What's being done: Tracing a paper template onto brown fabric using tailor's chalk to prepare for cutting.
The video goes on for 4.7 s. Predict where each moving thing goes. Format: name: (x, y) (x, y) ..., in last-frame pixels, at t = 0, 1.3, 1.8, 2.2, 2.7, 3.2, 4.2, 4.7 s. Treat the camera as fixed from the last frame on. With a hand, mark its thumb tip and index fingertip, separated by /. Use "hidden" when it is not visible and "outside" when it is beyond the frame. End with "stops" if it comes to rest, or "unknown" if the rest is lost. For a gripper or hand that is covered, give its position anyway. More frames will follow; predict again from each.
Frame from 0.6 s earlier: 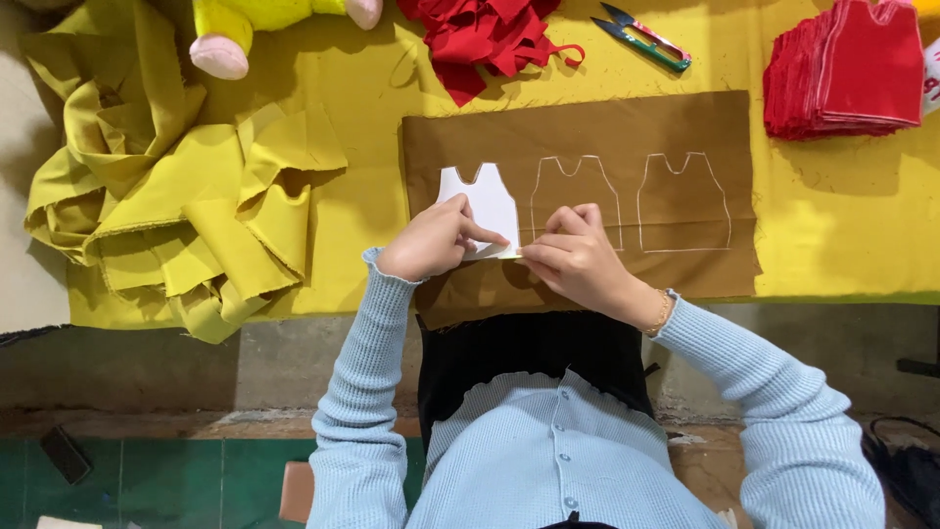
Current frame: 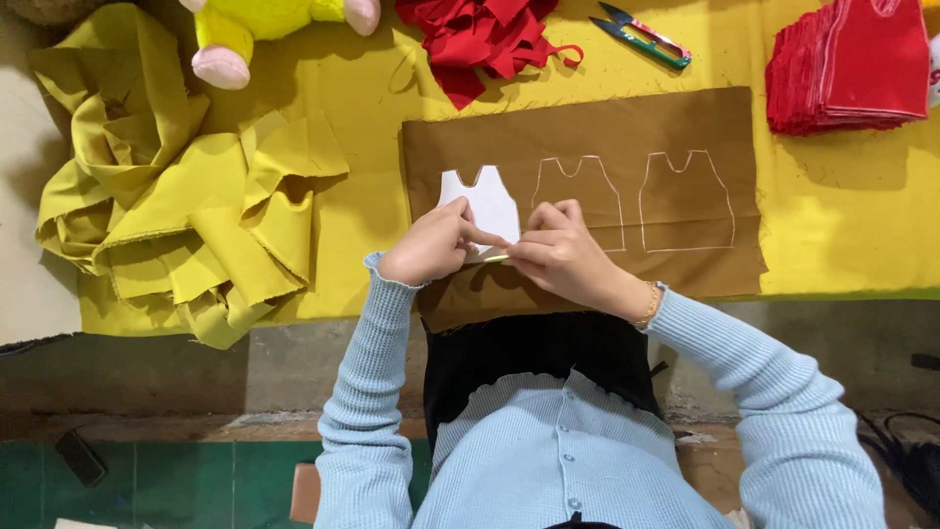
yellow tailor's chalk: (496, 257) (523, 256) (464, 238) (428, 267) (432, 269) (430, 254) (432, 267) (426, 221)
left hand: (473, 248)/(502, 245) (482, 283)/(508, 257) (491, 290)/(507, 256) (507, 291)/(511, 262) (507, 295)/(513, 252) (508, 295)/(516, 246) (508, 298)/(515, 253) (508, 295)/(512, 254)
right hand: (505, 252)/(514, 259) (536, 259)/(521, 250) (474, 231)/(463, 234) (436, 242)/(427, 260) (437, 252)/(429, 266) (433, 239)/(420, 257) (433, 249)/(425, 268) (431, 198)/(424, 220)

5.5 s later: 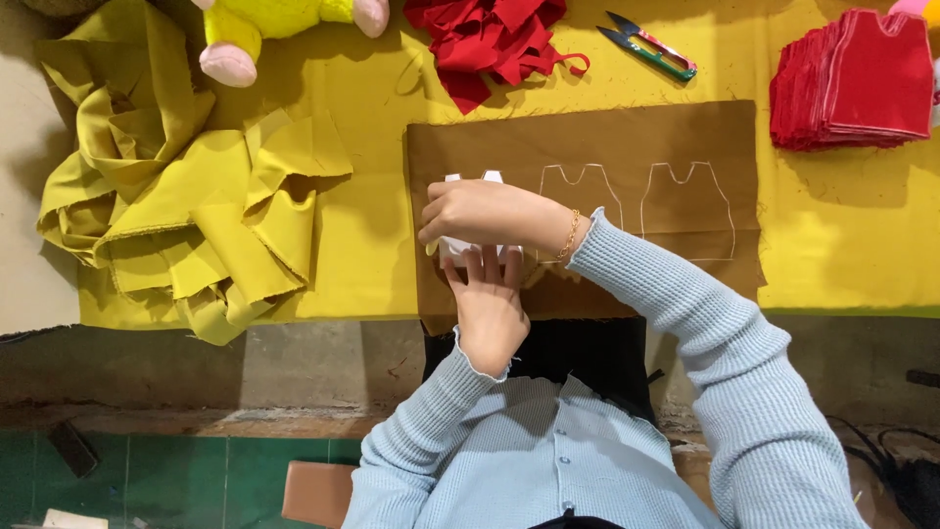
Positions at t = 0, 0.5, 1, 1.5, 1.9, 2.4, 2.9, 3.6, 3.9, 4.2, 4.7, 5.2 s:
yellow tailor's chalk: (432, 245) (431, 219) (430, 232) (431, 192) (427, 212) (437, 192) (435, 189) (434, 206) (437, 193) (438, 180) (433, 204) (464, 136)
left hand: (504, 303)/(511, 256) (508, 304)/(510, 246) (505, 303)/(509, 247) (503, 304)/(509, 246) (508, 294)/(515, 239) (512, 301)/(512, 244) (490, 263)/(482, 219) (487, 254)/(490, 242) (495, 250)/(484, 216) (491, 249)/(484, 217) stops
right hand: (437, 218)/(422, 241) (436, 185)/(433, 216) (432, 208)/(439, 231) (432, 185)/(430, 192) (432, 200)/(426, 207) (445, 171)/(437, 190) (441, 180)/(435, 188) (444, 184)/(431, 204) (444, 169)/(431, 190) (448, 160)/(438, 177) (437, 191)/(428, 208) (466, 138)/(460, 127)

